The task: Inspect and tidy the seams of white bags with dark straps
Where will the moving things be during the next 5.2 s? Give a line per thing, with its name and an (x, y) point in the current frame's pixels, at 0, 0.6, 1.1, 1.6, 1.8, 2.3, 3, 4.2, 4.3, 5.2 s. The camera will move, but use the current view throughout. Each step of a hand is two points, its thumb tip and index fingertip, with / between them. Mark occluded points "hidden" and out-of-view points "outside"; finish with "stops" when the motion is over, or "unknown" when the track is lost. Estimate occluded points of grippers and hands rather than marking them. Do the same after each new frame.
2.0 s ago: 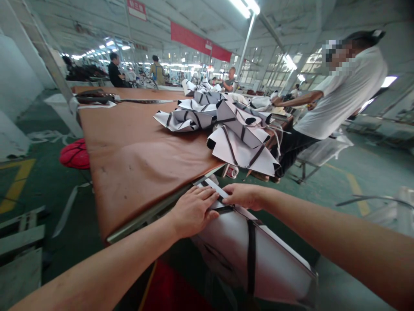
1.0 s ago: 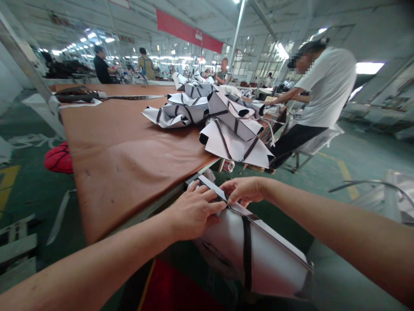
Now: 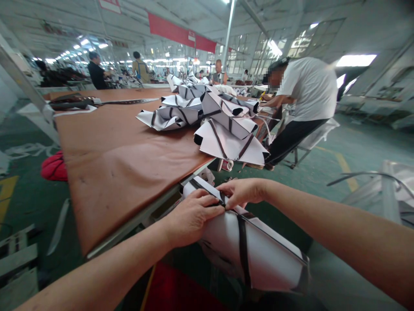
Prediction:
white bag with dark straps: (238, 238) (242, 237) (243, 240) (244, 239) (243, 237) (248, 238) (251, 241) (254, 251) stops
left hand: (212, 218)/(230, 215) (231, 226)/(241, 220) (230, 234)/(251, 222) (232, 230)/(251, 219) (236, 233)/(252, 226) (255, 245)/(262, 238) (256, 248)/(266, 236) (290, 281)/(297, 262) (284, 279)/(292, 259) (224, 190)/(226, 179)
right hand: (230, 212)/(211, 200) (242, 218)/(234, 213) (242, 219)/(233, 217) unknown

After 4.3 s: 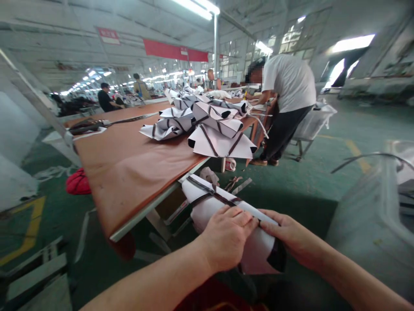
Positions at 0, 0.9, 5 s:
left hand: (252, 239)/(260, 224) (205, 178)/(209, 171) unknown
right hand: (259, 222)/(248, 213) (258, 196)/(249, 189) unknown

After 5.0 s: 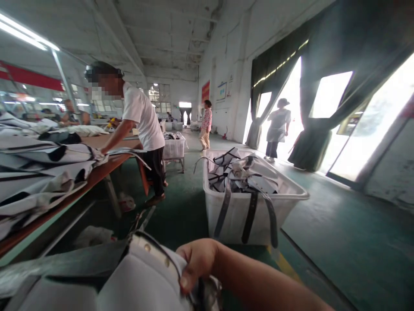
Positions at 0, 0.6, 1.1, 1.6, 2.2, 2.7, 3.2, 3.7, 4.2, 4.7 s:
white bag with dark straps: (123, 285) (155, 254) (189, 297) outside (104, 268) (42, 303) (36, 304) outside (42, 310) (46, 308)
right hand: (187, 291)/(171, 293) (219, 254)/(204, 256) (136, 267)/(128, 266) (136, 262)/(145, 265) (89, 262)/(107, 256) (4, 281)/(14, 276) outside/(7, 288) outside/(7, 290) outside/(5, 289) outside/(13, 287)

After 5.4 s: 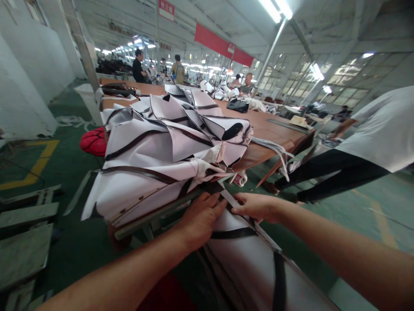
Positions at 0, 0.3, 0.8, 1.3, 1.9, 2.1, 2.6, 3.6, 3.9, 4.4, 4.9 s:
white bag with dark straps: (257, 264) (264, 274) (258, 267) (260, 267) (260, 265) (261, 265) (259, 266) (262, 271) stops
left hand: (216, 213)/(230, 201) (228, 218)/(238, 210) (227, 216)/(242, 210) (234, 226)/(254, 225) (235, 230)/(258, 225) (234, 232)/(257, 229) (227, 233)/(254, 228) (244, 247)/(267, 244) (240, 246)/(270, 244) (239, 251)/(266, 247) (235, 252)/(267, 245)
right hand: (233, 213)/(229, 206) (242, 221)/(237, 217) (242, 218)/(233, 213) (252, 225)/(237, 218) (258, 231)/(235, 215) (260, 232)/(236, 215) (242, 220)/(234, 209) (266, 239)/(256, 232) (264, 239)/(253, 233) (266, 240)/(254, 235) (272, 247)/(256, 237)

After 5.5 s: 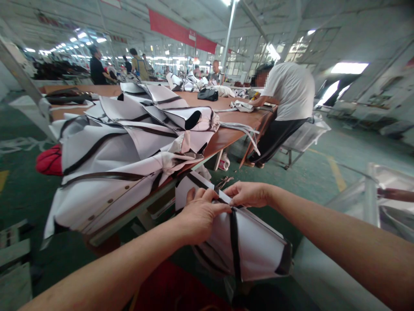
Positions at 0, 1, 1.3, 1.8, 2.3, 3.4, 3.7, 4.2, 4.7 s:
white bag with dark straps: (230, 232) (231, 230) (233, 231) (233, 230) (232, 231) (225, 209) (226, 205) (233, 226) (239, 230)
left hand: (212, 224)/(232, 214) (211, 224)/(238, 210) (224, 227)/(244, 214) (224, 229)/(242, 217) (229, 230)/(241, 218) unknown
right hand: (231, 210)/(222, 208) (241, 213)/(222, 204) (240, 214)/(220, 207) (237, 215)/(223, 212) (236, 210)/(229, 211) (234, 210)/(235, 205) (232, 206)/(233, 202) (260, 224)/(241, 218) (277, 240)/(255, 231)

